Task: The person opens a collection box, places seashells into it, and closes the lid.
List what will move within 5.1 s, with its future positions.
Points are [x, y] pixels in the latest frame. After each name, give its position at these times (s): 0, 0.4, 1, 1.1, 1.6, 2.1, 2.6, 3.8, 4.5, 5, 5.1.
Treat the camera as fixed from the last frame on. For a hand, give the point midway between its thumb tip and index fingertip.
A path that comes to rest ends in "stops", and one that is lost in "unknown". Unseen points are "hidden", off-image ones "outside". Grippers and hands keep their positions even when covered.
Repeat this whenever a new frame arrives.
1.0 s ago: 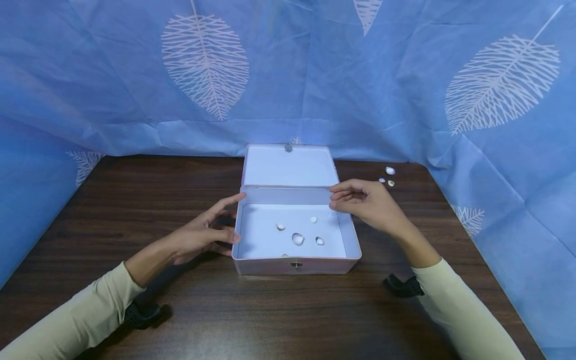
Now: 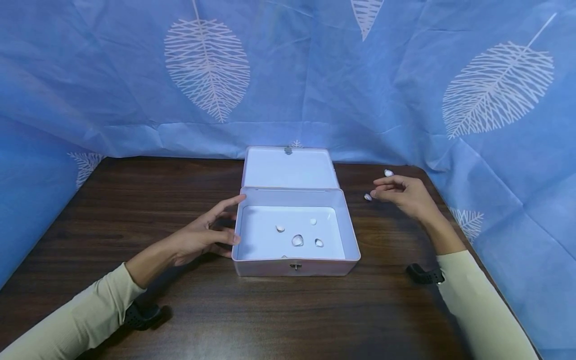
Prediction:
round white seashell: [368, 197] [368, 197] [368, 196] [368, 196] [367, 196] [369, 194] [364, 192] [348, 187] [327, 198] [313, 207] [312, 208]
right hand: [380, 188] [376, 192] [374, 197] [374, 198] [374, 198] [375, 195] [370, 193] [354, 189] [334, 201] [320, 212] [319, 212]

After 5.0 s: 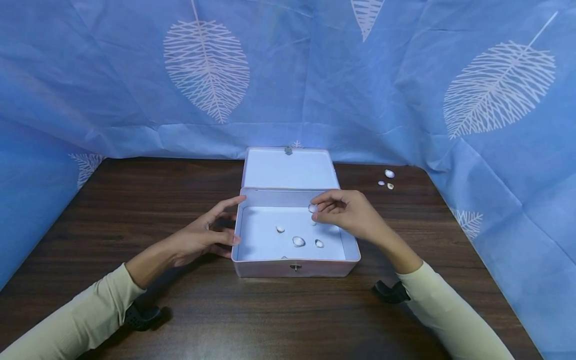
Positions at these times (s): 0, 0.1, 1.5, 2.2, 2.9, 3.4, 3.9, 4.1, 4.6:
round white seashell: [313, 208] [312, 208] [313, 254] stops
right hand: [320, 212] [319, 213] [330, 207] [352, 191] [380, 181] [393, 179] [396, 181] [394, 182] [391, 181]

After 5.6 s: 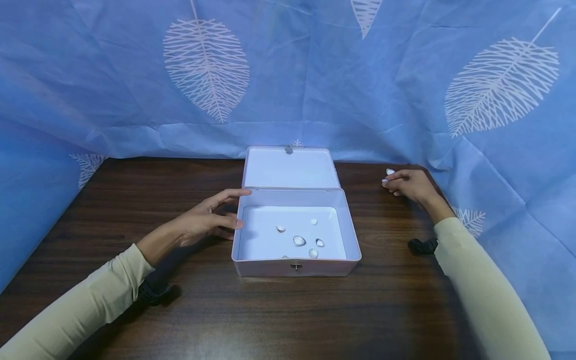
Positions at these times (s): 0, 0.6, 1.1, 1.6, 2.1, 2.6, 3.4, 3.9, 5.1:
small white seashell: [384, 181] [384, 183] [377, 184] [369, 187] [359, 189] [349, 191] [321, 203] [311, 207] [285, 216]
right hand: [391, 181] [391, 182] [384, 184] [376, 188] [366, 191] [356, 193] [328, 206] [318, 209] [345, 204]

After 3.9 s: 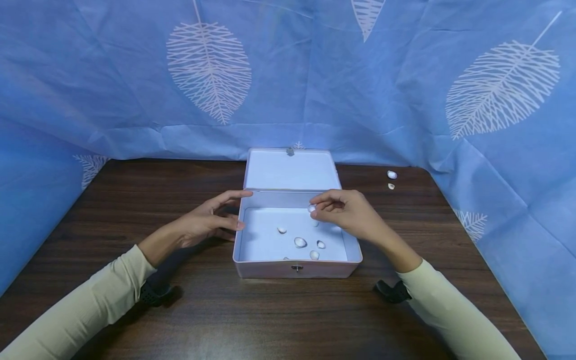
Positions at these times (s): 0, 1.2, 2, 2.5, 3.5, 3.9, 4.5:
small white seashell: [312, 208] [286, 218] stops
right hand: [319, 210] [346, 205] [369, 196] [385, 188] [398, 183] [399, 186] [396, 189]

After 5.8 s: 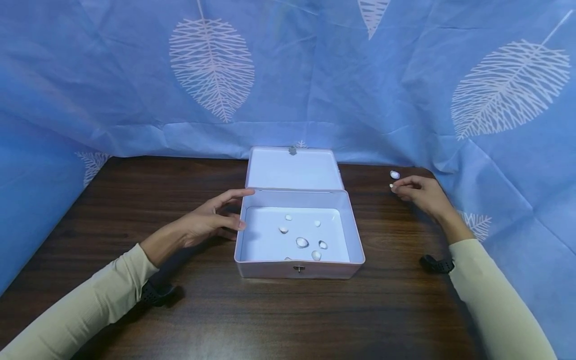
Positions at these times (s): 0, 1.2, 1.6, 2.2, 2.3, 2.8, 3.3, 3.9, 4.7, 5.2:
small cream seashell: [392, 186] [360, 186] [348, 187] [333, 189] [329, 190] [262, 221] stops
right hand: [401, 186] [368, 188] [356, 189] [341, 192] [338, 193] [327, 197] [338, 192] [355, 186] [387, 179] [399, 178]

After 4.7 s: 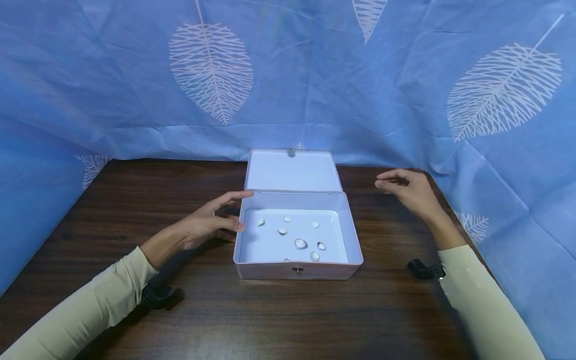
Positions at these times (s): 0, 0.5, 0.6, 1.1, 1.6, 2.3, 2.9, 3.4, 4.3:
oval white seashell: [393, 176] [393, 176] [393, 176] [393, 176] [393, 176] [392, 175] [393, 176] [394, 176] [371, 174]
right hand: [384, 180] [396, 179] [400, 179] [409, 179] [404, 181] [400, 178] [401, 179] [401, 178] [377, 176]

